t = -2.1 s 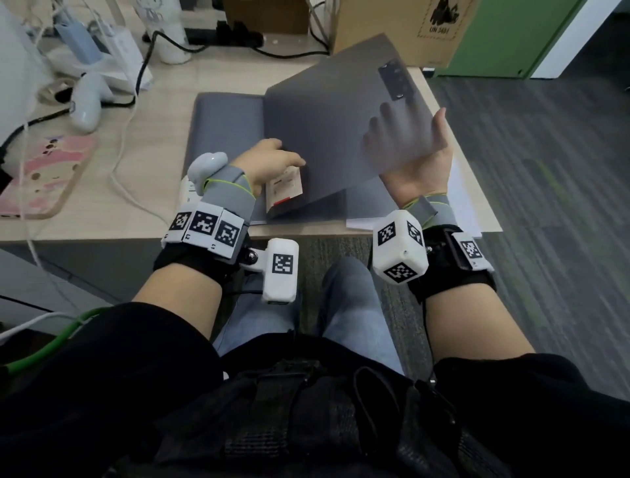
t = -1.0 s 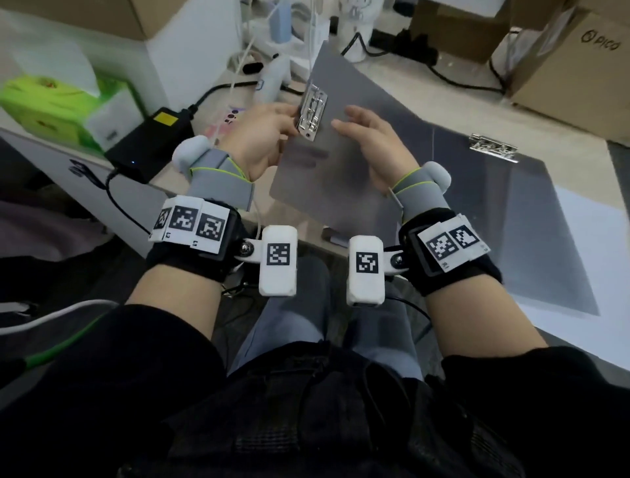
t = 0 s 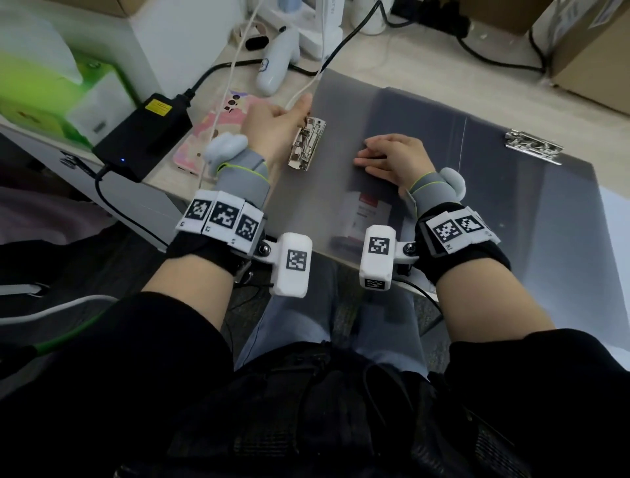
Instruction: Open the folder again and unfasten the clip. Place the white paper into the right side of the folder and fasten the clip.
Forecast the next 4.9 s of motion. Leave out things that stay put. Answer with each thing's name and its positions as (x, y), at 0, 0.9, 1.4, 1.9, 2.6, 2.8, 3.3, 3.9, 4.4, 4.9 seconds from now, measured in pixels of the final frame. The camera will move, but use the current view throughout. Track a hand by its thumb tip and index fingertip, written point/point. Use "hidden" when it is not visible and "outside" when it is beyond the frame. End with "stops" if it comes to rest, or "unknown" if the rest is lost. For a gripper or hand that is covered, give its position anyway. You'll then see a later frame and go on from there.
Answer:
white paper sheet: (616, 246) (616, 246) (616, 246) (616, 246) (616, 246) (616, 246) (616, 246) (566, 251) (567, 256) (599, 253)
left hand: (308, 92)/(303, 125) (493, 138)/(495, 136) (515, 135)/(512, 130) (506, 139)/(503, 134) (594, 125)/(604, 132) (559, 127)/(578, 132) (555, 178)/(582, 184) (556, 263)/(568, 261) (557, 263)/(562, 259) (560, 263)/(565, 257)
right hand: (370, 143)/(367, 141) (509, 164)/(521, 171) (504, 164)/(524, 178) (502, 165)/(526, 173) (504, 164)/(522, 174) (508, 166)/(527, 175) (563, 229)/(603, 230) outside outside outside

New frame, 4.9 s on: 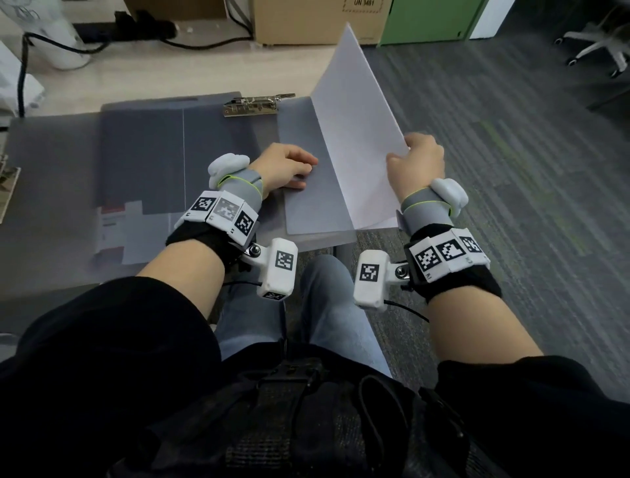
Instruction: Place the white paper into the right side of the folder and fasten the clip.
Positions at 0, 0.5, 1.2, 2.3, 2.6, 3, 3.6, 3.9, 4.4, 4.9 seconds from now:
white paper sheet: (354, 148) (342, 24) (271, 48) (261, 177) (264, 176) (264, 176) (260, 175) (263, 176) (258, 173) (263, 171)
left hand: (308, 170)/(315, 164) (276, 26)/(265, 41) (167, 2)/(183, 4) (189, 143)/(205, 133) (200, 143)/(203, 136) (196, 146)/(197, 136) (197, 144)/(189, 125) (208, 137)/(223, 131) (215, 134)/(231, 117) (218, 135)/(233, 121)
right hand: (396, 156)/(396, 150) (444, 73)/(441, 54) (320, 21)/(323, 14) (299, 124)/(310, 117) (304, 124)/(305, 129) (302, 126)/(313, 126) (298, 130)/(309, 128) (287, 126)/(282, 122) (242, 62)/(236, 86) (224, 97)/(243, 86)

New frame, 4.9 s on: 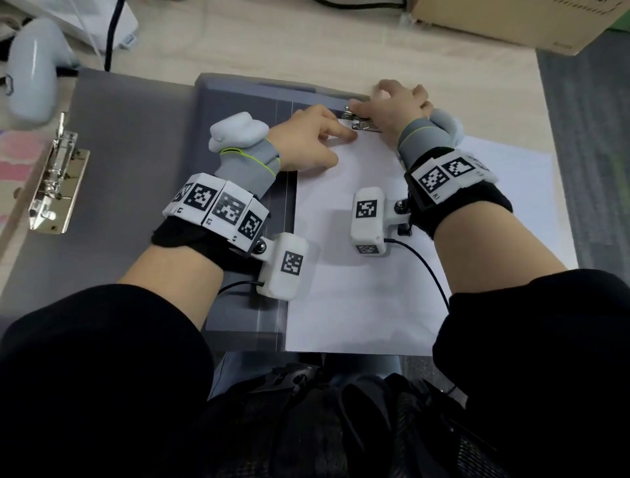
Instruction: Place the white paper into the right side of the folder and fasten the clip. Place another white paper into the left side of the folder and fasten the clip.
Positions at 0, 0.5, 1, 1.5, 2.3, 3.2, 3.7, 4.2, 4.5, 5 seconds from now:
gray translucent clip folder: (276, 207) (276, 207) (276, 207) (276, 207) (276, 207) (276, 207) (276, 207) (276, 207) (314, 212) (327, 212)
white paper sheet: (512, 202) (512, 202) (512, 202) (489, 212) (546, 184) (478, 111) (320, 153) (224, 182) (216, 185) (221, 188)
left hand: (332, 161)/(354, 140) (327, 158)/(353, 137) (360, 200)/(356, 176) (438, 274)/(448, 245) (458, 275)/(463, 240) (331, 146)/(322, 160) (167, 175)/(160, 127) (58, 214)/(54, 185) (89, 219)/(107, 198) (110, 228)/(103, 190)
right hand: (353, 102)/(377, 87) (350, 103)/(374, 92) (392, 151)/(398, 130) (493, 261)/(552, 248) outside/(620, 304) (524, 209)/(550, 209) (374, 205)/(372, 182) (271, 205)/(277, 187) (256, 206)/(261, 188) (248, 209)/(295, 183)

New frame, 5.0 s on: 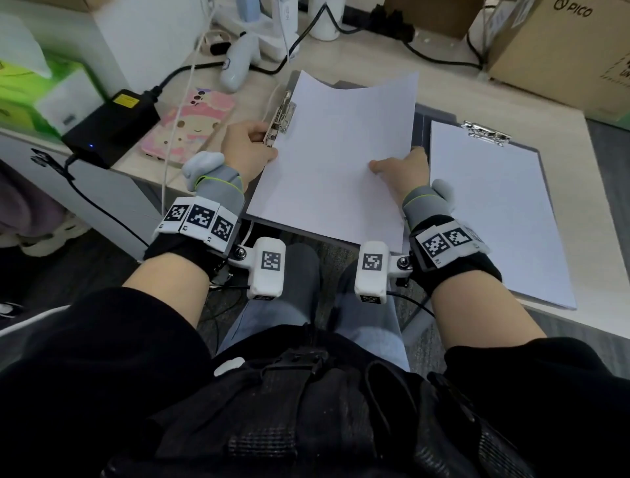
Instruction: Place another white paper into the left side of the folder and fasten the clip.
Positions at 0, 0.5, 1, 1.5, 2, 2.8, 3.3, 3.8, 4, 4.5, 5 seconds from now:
gray translucent clip folder: (418, 182) (419, 180) (419, 175) (421, 178) (421, 178) (421, 178) (421, 178) (418, 181) (421, 188) (440, 174) (519, 174)
white paper sheet: (335, 158) (334, 159) (332, 162) (336, 165) (339, 167) (338, 164) (338, 164) (339, 159) (339, 148) (427, 198) hidden
left hand: (273, 156)/(272, 133) (274, 156)/(272, 134) (274, 157)/(270, 135) (281, 164)/(266, 122) (279, 83)/(295, 114) (285, 123)/(273, 149) (277, 152)/(267, 148) (268, 151)/(263, 128) (286, 136)/(295, 112) (472, 68)/(463, 20) (520, 197)/(530, 164)
right hand: (367, 163)/(398, 157) (353, 166)/(370, 125) (310, 145)/(302, 106) (283, 159)/(303, 111) (283, 160)/(304, 113) (284, 156)/(309, 108) (285, 159)/(309, 111) (294, 152)/(304, 127) (295, 146)/(308, 115) (470, 56)/(457, 33) outside

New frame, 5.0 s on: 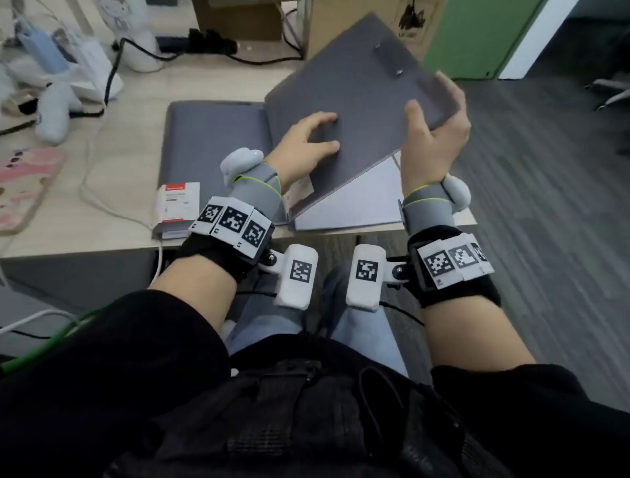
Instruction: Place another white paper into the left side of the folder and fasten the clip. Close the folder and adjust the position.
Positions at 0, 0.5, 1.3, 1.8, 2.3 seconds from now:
gray translucent clip folder: (354, 133) (338, 162) (246, 149) (247, 151) (261, 123)
white paper sheet: (359, 202) (349, 220) hidden hidden hidden
gray folder with label: (212, 148) (212, 148) (212, 148) (235, 223) (249, 167)
left hand: (334, 147)/(334, 119) (309, 168)/(287, 147) (184, 170)/(180, 158) (182, 182)/(190, 171) (203, 139)/(210, 127)
right hand: (409, 109)/(427, 85) (417, 196)/(428, 184) (303, 179)/(323, 169) (290, 181)/(302, 181) (300, 143)/(312, 144)

